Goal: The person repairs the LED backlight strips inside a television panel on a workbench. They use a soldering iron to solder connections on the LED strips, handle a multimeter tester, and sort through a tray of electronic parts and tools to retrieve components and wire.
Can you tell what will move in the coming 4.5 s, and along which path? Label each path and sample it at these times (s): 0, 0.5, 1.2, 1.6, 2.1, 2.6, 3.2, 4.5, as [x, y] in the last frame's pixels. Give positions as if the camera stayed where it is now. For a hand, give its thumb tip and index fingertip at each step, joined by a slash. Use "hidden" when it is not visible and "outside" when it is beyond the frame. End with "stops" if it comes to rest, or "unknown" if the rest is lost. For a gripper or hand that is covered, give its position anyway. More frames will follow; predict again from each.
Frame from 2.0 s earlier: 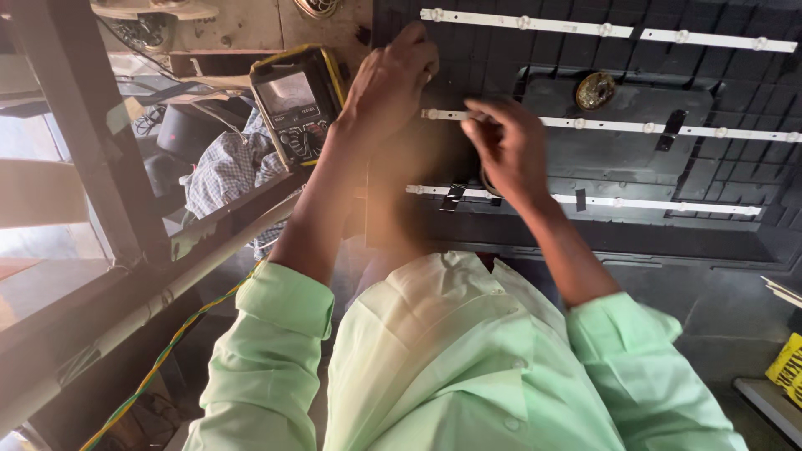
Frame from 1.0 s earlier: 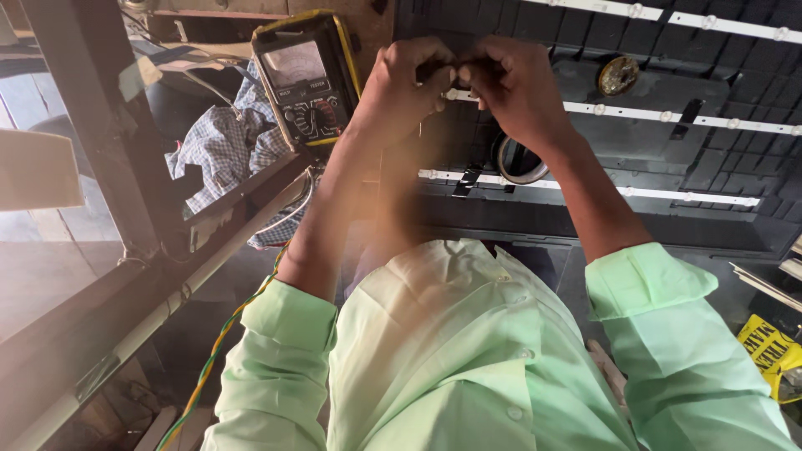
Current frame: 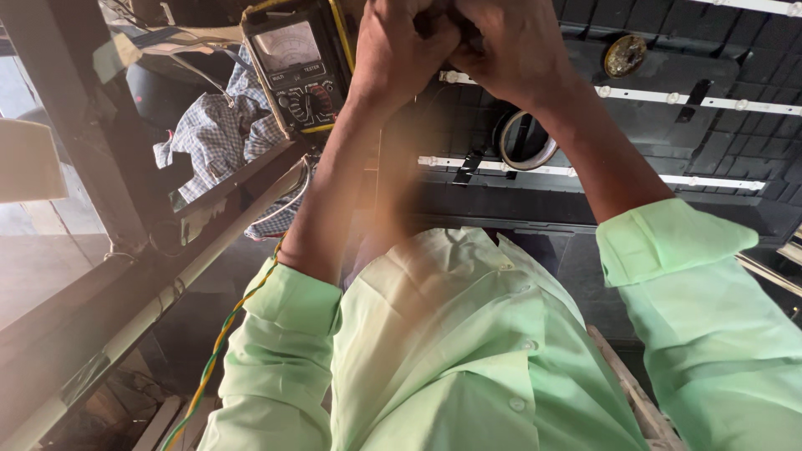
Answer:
thin black wire: [451, 19] hidden hidden hidden [447, 88] [433, 73] hidden [445, 75]
left hand: [443, 25]/[431, 22] outside [416, 9]/[411, 12] [416, 10]/[413, 15] [416, 10]/[414, 12] [422, 60]/[433, 34] [445, 98]/[440, 37] [432, 74]/[441, 61]
right hand: [458, 46]/[459, 25] [490, 21]/[489, 18] [477, 228]/[483, 218] [498, 92]/[505, 87] [494, 87]/[499, 82] [494, 87]/[500, 84] [498, 84]/[501, 82] [491, 92]/[500, 78]

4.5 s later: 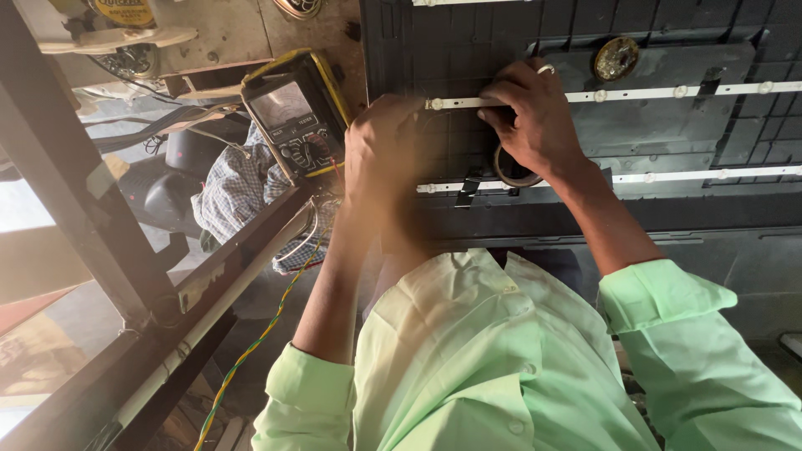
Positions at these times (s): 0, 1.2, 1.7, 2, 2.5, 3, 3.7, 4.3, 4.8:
thin black wire: [424, 113] [432, 115] [433, 131] [435, 131] [435, 120] [432, 116] [423, 117] [434, 122] [435, 126]
left hand: [411, 113]/[419, 100] [420, 124]/[423, 113] [425, 130]/[424, 120] [425, 131]/[429, 125] [428, 131]/[429, 123] [426, 129]/[421, 132] [414, 118]/[417, 116] [426, 118]/[425, 117] [428, 126]/[430, 125]
right hand: [481, 114]/[486, 101] [436, 128]/[432, 125] [434, 139]/[435, 138] [437, 140]/[437, 135] [444, 139]/[441, 123] [438, 159]/[434, 121] [454, 169]/[464, 165] [440, 134]/[437, 134] [436, 129]/[433, 134]

